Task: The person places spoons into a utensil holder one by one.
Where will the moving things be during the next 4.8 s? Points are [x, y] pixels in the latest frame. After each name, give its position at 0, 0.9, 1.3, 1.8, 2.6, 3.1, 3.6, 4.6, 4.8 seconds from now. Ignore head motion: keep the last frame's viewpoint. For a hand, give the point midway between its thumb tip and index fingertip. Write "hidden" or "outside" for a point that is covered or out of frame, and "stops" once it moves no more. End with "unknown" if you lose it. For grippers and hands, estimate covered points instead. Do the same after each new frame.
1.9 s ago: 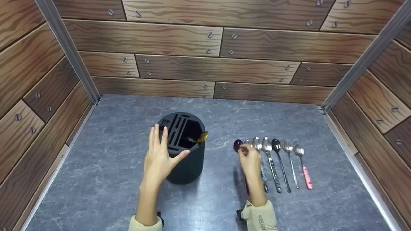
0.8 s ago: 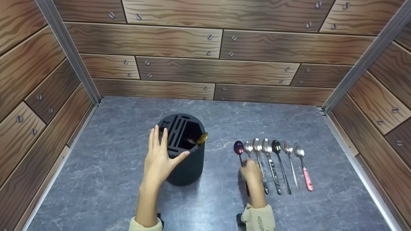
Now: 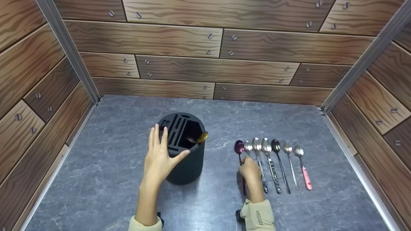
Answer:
purple metal spoon: [241, 166] [241, 166] [241, 164] [242, 160] [244, 155] [245, 154] [246, 150] [247, 143] [246, 140]
right hand: [248, 167] [247, 169] [247, 167] [248, 163] [250, 159] [251, 158] [252, 154] [252, 148] [250, 145]

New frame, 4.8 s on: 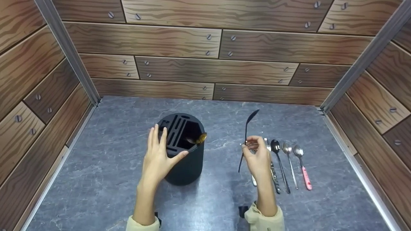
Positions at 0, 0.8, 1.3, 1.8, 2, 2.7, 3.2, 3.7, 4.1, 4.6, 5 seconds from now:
purple metal spoon: [245, 141] [236, 122] [236, 119] [230, 113] [227, 110] [203, 113] [188, 119] stops
right hand: [250, 145] [240, 129] [239, 125] [232, 120] [229, 118] [208, 121] [214, 126] [218, 134] [223, 138] [230, 142] [235, 145]

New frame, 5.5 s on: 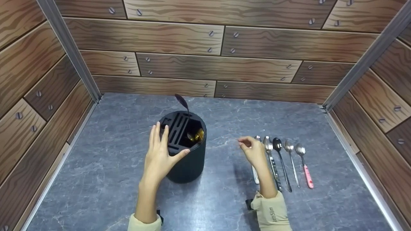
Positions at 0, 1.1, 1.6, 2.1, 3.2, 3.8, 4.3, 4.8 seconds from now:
right hand: [244, 144] [257, 153] [258, 160] [257, 163] [257, 166] [256, 166] [257, 165] [256, 162]

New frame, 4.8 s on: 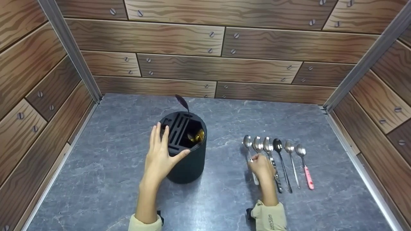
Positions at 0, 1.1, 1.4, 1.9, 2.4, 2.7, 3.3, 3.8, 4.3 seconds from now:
white-handled steel spoon: [250, 158] [247, 156] [246, 156] [245, 154] [243, 150] [242, 145] [239, 137] [227, 125] [216, 112]
right hand: [257, 163] [252, 160] [251, 160] [250, 159] [249, 155] [248, 151] [244, 144] [232, 131] [221, 120]

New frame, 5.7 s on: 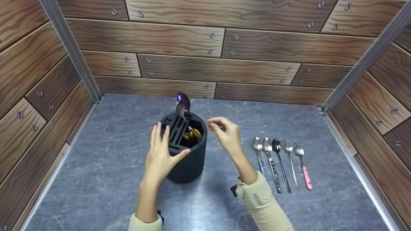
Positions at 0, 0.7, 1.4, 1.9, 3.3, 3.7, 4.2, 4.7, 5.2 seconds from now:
large dark-handled steel spoon: [261, 165] [261, 165] [261, 165] [261, 165] [261, 164] [260, 164] [261, 163] [259, 158] [258, 153]
right hand: [215, 126] [232, 130] [251, 137] [260, 152] [266, 160] [264, 161] [264, 158] [261, 155] [262, 150]

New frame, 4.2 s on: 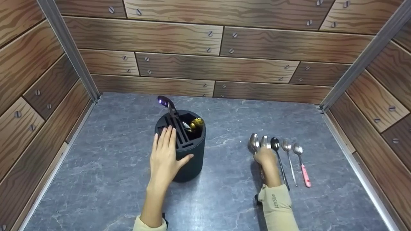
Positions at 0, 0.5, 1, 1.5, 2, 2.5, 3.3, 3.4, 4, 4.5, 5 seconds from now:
large dark-handled steel spoon: [259, 161] [257, 156] [256, 151] [256, 146] [258, 141] [259, 134] [254, 123] [252, 123] [231, 124] [216, 124] [198, 136]
right hand: [263, 156] [260, 153] [260, 148] [261, 144] [264, 139] [264, 134] [258, 128] [255, 127] [234, 129] [223, 128] [219, 131]

